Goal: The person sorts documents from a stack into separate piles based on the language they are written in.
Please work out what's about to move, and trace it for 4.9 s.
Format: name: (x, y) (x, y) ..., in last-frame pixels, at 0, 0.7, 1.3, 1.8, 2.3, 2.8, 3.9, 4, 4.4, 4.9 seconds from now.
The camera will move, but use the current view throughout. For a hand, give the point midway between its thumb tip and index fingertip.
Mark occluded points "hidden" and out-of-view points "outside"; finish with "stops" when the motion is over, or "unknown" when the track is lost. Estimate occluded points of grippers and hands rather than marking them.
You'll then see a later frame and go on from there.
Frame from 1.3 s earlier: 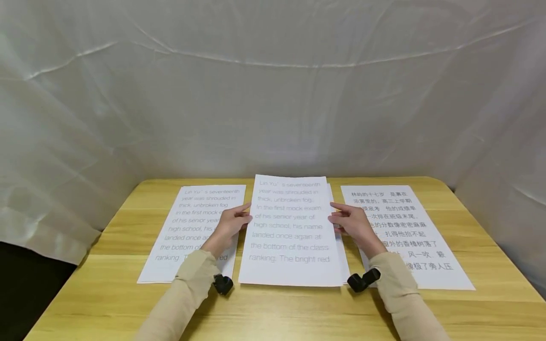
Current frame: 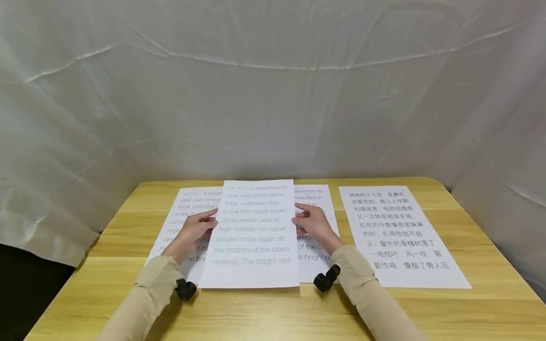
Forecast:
white sheet with English text: (254, 230) (234, 232) (214, 232) (202, 233) stops
left hand: (219, 215) (199, 217) (180, 217) (168, 218) (164, 216) (166, 216) (161, 217) (162, 216) (175, 213) (200, 218)
right hand: (294, 212) (274, 212) (255, 214) (243, 217) (240, 216) (240, 215) (236, 216) (238, 217) (261, 210) (301, 206)

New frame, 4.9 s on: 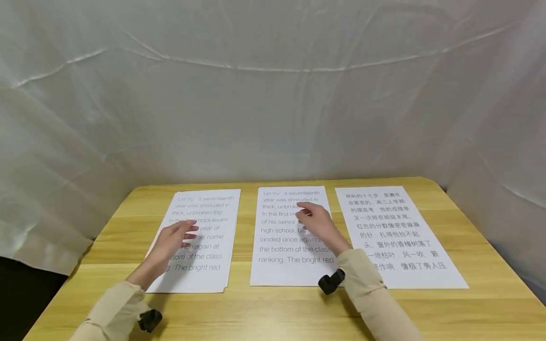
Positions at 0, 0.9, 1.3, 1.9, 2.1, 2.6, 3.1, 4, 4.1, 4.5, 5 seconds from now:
white sheet with English text: (295, 232) (295, 232) (295, 232) (295, 234) (296, 234) (295, 232) (295, 232) (295, 229) (296, 228) (287, 229) (273, 230)
left hand: (195, 223) (253, 222) (255, 220) (258, 221) (259, 222) (259, 220) (260, 220) (257, 220) (256, 219) (248, 219) (233, 219)
right hand: (297, 209) (332, 212) (335, 215) (333, 221) (331, 222) (332, 219) (331, 218) (335, 215) (335, 215) (329, 216) (314, 218)

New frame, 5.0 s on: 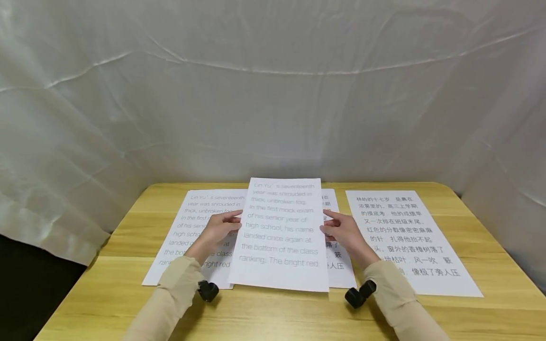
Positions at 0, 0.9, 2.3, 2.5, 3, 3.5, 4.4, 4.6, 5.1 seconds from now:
white sheet with English text: (282, 230) (250, 226) (204, 231) stops
left hand: (243, 218) (213, 217) (170, 221) (170, 223) (171, 224) (171, 221) (207, 212) (225, 213) (256, 216)
right hand: (324, 219) (291, 215) (245, 218) (244, 219) (246, 219) (244, 220) (269, 216) (281, 212) (316, 208)

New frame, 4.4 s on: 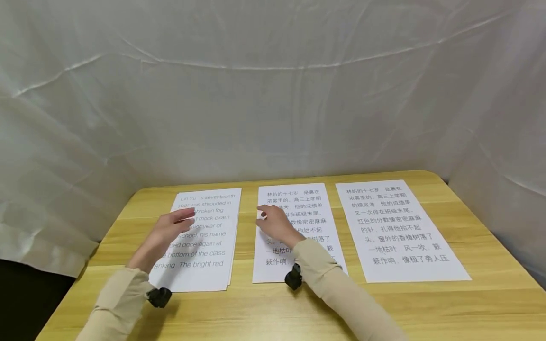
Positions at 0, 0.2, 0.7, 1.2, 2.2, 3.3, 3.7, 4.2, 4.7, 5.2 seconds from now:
left hand: (196, 214) (215, 214) (247, 215) (258, 213) (260, 214) (263, 212) (259, 214) (255, 214) (250, 214) (256, 215)
right hand: (259, 214) (272, 210) (306, 204) (328, 204) (333, 210) (329, 209) (331, 210) (330, 209) (327, 208) (334, 207)

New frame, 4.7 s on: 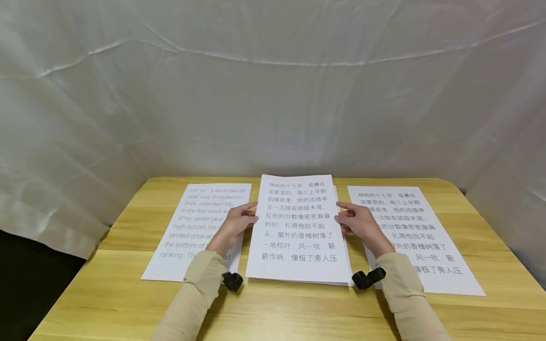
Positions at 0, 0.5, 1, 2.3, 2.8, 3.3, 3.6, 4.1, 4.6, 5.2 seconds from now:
white sheet with Chinese text: (298, 224) (305, 226) (326, 227) (388, 229) (403, 236) stops
left hand: (260, 210) (266, 212) (283, 213) (345, 212) (358, 220) unknown
right hand: (338, 210) (345, 209) (364, 210) (427, 217) (441, 219) (447, 219) (447, 220) (452, 218) (433, 212) (390, 207)

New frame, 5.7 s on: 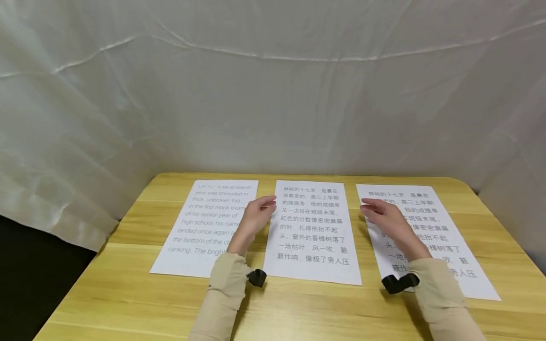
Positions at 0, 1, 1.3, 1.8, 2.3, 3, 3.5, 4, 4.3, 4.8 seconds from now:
white sheet with Chinese text: (311, 227) (311, 227) (311, 228) (311, 228) (311, 226) (314, 214) (315, 215) (340, 218) (359, 220) (382, 219)
left hand: (277, 202) (276, 209) (277, 217) (277, 216) (277, 207) (274, 201) (276, 201) (299, 204) (316, 204) (337, 204)
right hand: (363, 203) (350, 212) (347, 218) (348, 212) (348, 213) (355, 203) (357, 200) (380, 204) (399, 204) (425, 203)

